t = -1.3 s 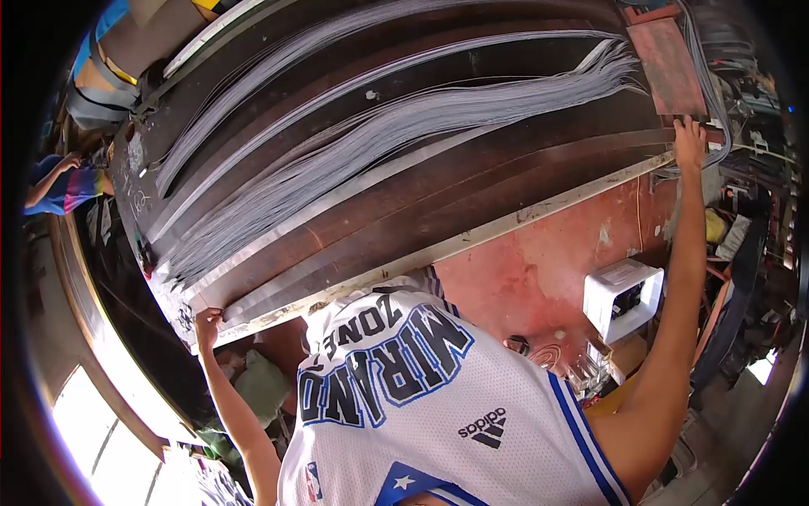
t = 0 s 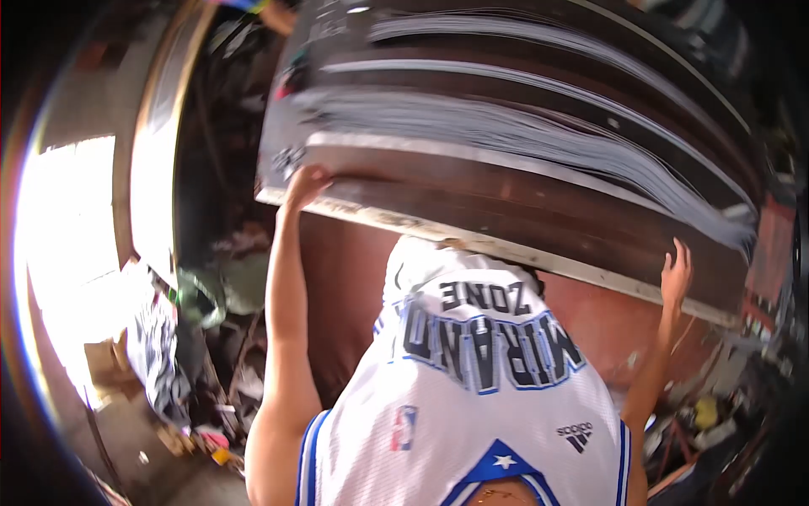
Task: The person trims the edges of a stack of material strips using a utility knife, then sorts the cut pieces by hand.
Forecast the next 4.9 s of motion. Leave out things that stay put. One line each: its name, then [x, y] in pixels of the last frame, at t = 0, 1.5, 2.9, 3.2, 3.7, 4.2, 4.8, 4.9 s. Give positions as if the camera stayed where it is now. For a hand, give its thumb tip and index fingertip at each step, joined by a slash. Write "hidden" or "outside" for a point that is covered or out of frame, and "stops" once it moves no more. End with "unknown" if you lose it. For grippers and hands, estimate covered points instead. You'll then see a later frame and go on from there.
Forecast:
red and teal utility knife: [293, 80] [332, 48] [306, 73] [305, 129] [325, 152] [338, 157] [381, 186] [390, 195]
long dark brown leather strip: [537, 228] [519, 226] [524, 227] [524, 229] [517, 229] [521, 232] [552, 222] [554, 222]
left hand: [330, 181]/[327, 178] [330, 55]/[327, 59] [295, 89]/[299, 76] [292, 153]/[295, 137] [311, 174]/[315, 158] [322, 178]/[328, 162] [380, 199]/[371, 181] [387, 209]/[379, 183]
right hand: [668, 253]/[672, 236] [397, 180]/[397, 169] [406, 184]/[399, 172] [405, 181]/[398, 170] [401, 179]/[393, 169] [403, 179]/[396, 169] [422, 176]/[425, 170] [425, 175]/[426, 169]

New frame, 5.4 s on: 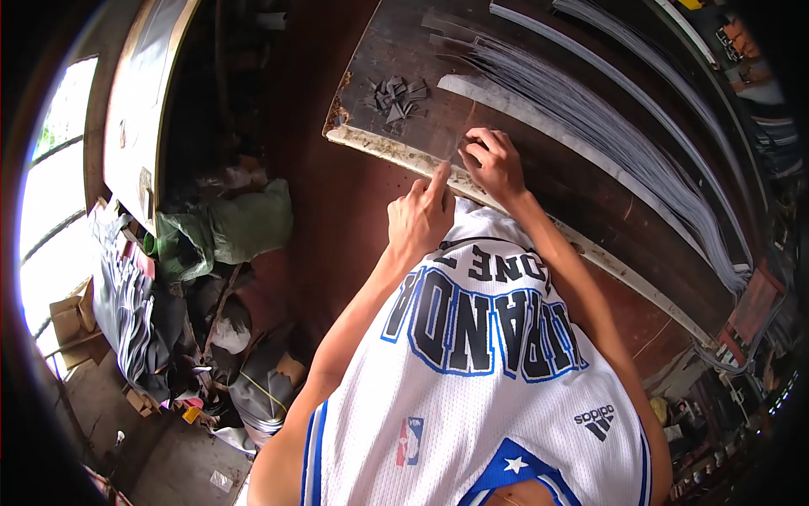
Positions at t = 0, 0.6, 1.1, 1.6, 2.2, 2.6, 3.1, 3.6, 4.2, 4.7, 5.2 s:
red and teal utility knife: [446, 168] [437, 163] [433, 160] [425, 158] [421, 165] [424, 165] [416, 167] [414, 166] [411, 156] [418, 161] [389, 160]
long dark brown leather strip: [585, 223] [578, 215] [573, 199] [568, 184] [566, 200] [564, 196] [560, 205] [560, 205] [562, 214] [562, 215] [565, 220]
left hand: [447, 193]/[446, 162] [436, 190]/[435, 160] [430, 198]/[428, 163] [421, 196]/[422, 157] [414, 202]/[416, 168] [417, 201]/[420, 166] [411, 202]/[413, 171] [409, 198]/[411, 167] [402, 186]/[406, 160] [413, 192]/[415, 168] [387, 178]/[391, 155]
right hand: [464, 152]/[469, 150] [455, 151]/[459, 150] [446, 156]/[451, 154] [440, 156]/[442, 153] [441, 154]/[442, 148] [440, 155]/[441, 151] [437, 154]/[437, 149] [437, 156]/[436, 152] [437, 152]/[437, 146] stops

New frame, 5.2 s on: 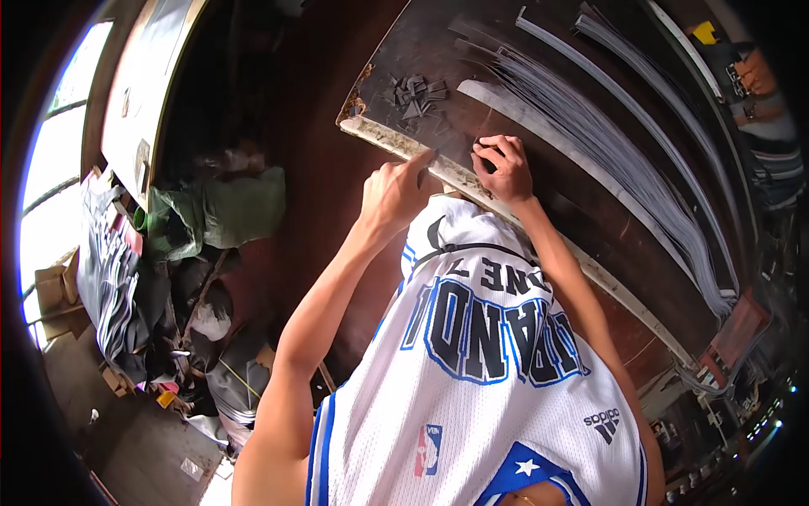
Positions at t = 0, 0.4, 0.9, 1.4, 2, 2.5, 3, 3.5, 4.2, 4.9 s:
red and teal utility knife: [431, 158] [464, 153] [465, 155] [462, 160] [411, 137] [419, 23] [317, 29] stops
long dark brown leather strip: [590, 238] [590, 236] [586, 238] [596, 234] [597, 230] [598, 226] [585, 229] [564, 234] [535, 193] [634, 94]
left hand: [427, 176]/[433, 154] [458, 179]/[459, 157] [460, 181]/[464, 158] [452, 190]/[455, 169] [415, 149]/[420, 133] [426, 48]/[415, 23] [464, 121]/[468, 107] [474, 147]/[472, 145] [318, 81]/[314, 86] outside
right hand: [475, 156]/[477, 151] [477, 154]/[481, 152] [478, 155]/[482, 153] [478, 154]/[479, 150] [480, 154]/[482, 149] [487, 155]/[497, 136] [486, 160]/[493, 151] [514, 184]/[528, 167] [693, 320]/[697, 313] [774, 368]/[784, 356]

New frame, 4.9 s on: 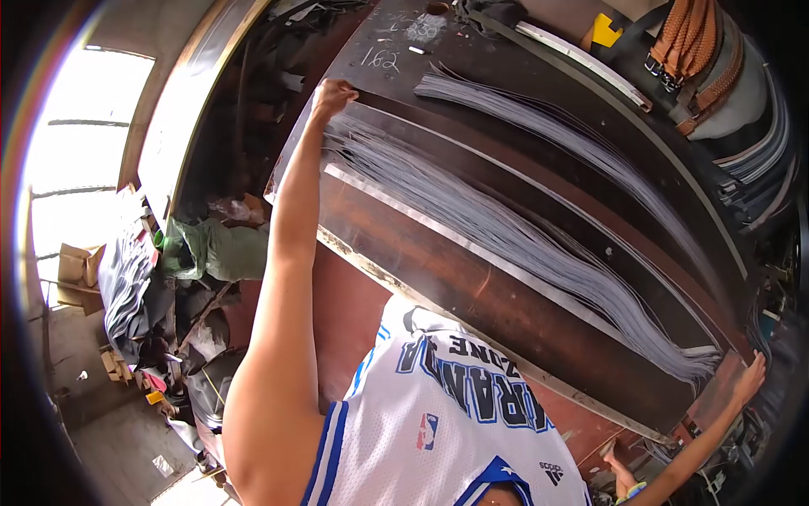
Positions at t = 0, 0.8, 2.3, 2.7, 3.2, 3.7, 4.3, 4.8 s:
long dark brown leather strip: [575, 183] [575, 209] [560, 186] [580, 186] stops
long leather strip with gray backing: [506, 263] [506, 263] [506, 263] [506, 263] [503, 263] [482, 247] [406, 230] [372, 233]
left hand: [356, 94]/[352, 93] [355, 93]/[349, 94] [363, 92]/[362, 92] [365, 112]/[368, 105] [399, 212]/[412, 189] [379, 203]/[385, 187] [317, 171]/[323, 154] [302, 177]/[306, 173]
right hand: [753, 365]/[760, 350] [757, 362]/[762, 350] [644, 270]/[656, 248] [538, 281]/[545, 274] [514, 276]/[520, 277] [521, 269]/[524, 271] [461, 244]/[467, 239] [319, 184]/[323, 174]

